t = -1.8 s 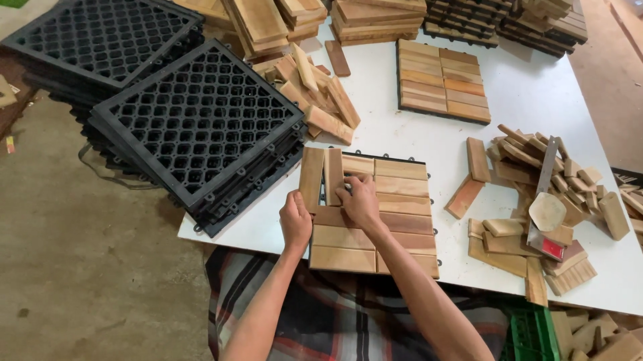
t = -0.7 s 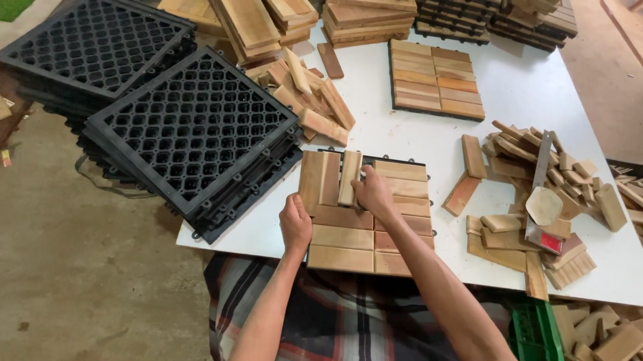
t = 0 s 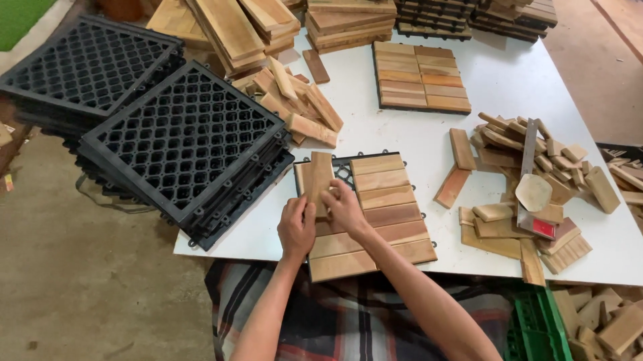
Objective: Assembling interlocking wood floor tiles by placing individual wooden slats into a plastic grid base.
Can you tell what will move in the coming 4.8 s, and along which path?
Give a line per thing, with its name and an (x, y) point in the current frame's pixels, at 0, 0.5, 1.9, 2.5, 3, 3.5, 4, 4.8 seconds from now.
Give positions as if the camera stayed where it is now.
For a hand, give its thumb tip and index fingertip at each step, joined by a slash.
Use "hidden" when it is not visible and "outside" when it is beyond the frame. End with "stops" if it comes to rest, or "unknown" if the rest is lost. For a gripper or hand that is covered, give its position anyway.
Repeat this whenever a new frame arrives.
olive-tan wooden slat: (320, 182) (338, 183) (347, 182) (357, 184) stops
brown wooden slat: (313, 185) (305, 186) (313, 181) (337, 177) stops
pale streaked wooden slat: (329, 185) (324, 188) (341, 180) stops
light tan wooden slat: (412, 252) (412, 252) (412, 252) (412, 252) (412, 252) (412, 252) (412, 252) (393, 260)
left hand: (311, 203)/(311, 197) (324, 208)/(313, 187) (331, 209)/(306, 182) (333, 205)/(319, 186) (348, 223)/(337, 202) (347, 223)/(336, 204) stops
right hand: (322, 195)/(322, 186) (335, 199)/(343, 184) (351, 174)/(348, 158) (395, 209)/(412, 185) (391, 225)/(408, 202) (395, 225)/(411, 201) (381, 236)/(392, 213) (391, 253)/(392, 250)

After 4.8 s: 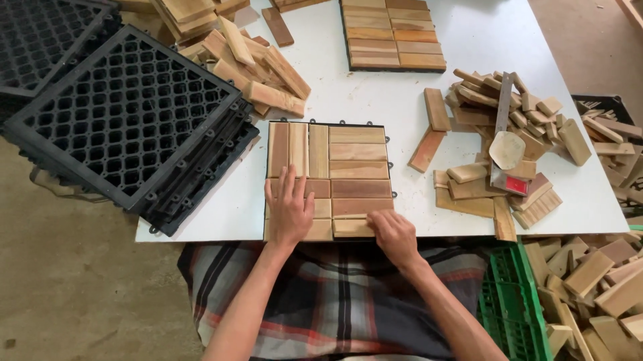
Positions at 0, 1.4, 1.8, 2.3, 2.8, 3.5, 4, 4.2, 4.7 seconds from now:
light tan wooden slat: (361, 228) (327, 230) (331, 237) (318, 236) (318, 234) (326, 232) (333, 236) (342, 237) (360, 218)
reddish wooden slat with pale edge: (361, 207) (352, 216) (342, 212) (332, 222) (332, 221) (338, 220) (344, 225) (354, 228) (371, 210)
dark brown wooden slat: (361, 189) (361, 189) (361, 189) (353, 201) (361, 202) (381, 221) (384, 212) (389, 209) (395, 200)
left hand: (313, 193)/(306, 177) (312, 213)/(313, 217) (320, 206)/(323, 204) (330, 215)/(310, 207) (329, 212)/(308, 205) (333, 212)/(314, 206) (341, 216)/(320, 207) (349, 221)/(329, 211) (364, 204)/(349, 195)
right hand: (366, 220)/(367, 217) (357, 231)/(368, 209) (338, 239)/(358, 216) (357, 216)/(372, 194) (369, 200)/(380, 201) (380, 229)/(395, 216) (373, 224)/(388, 207) (379, 219)/(392, 203) (377, 225)/(383, 208)

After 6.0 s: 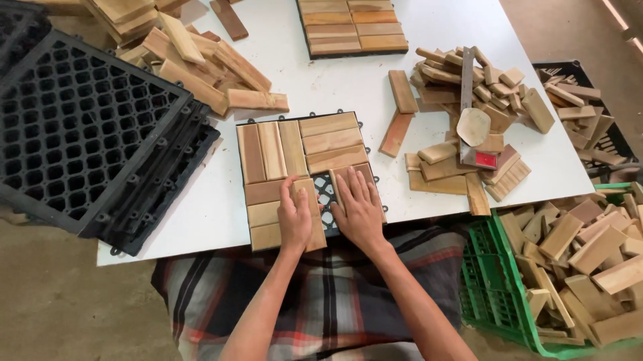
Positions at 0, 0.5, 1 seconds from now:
light tan wooden slat: (310, 214) (313, 213) (327, 214)
right hand: (332, 204)/(337, 177) (335, 195)/(335, 185) (318, 251)/(322, 219)

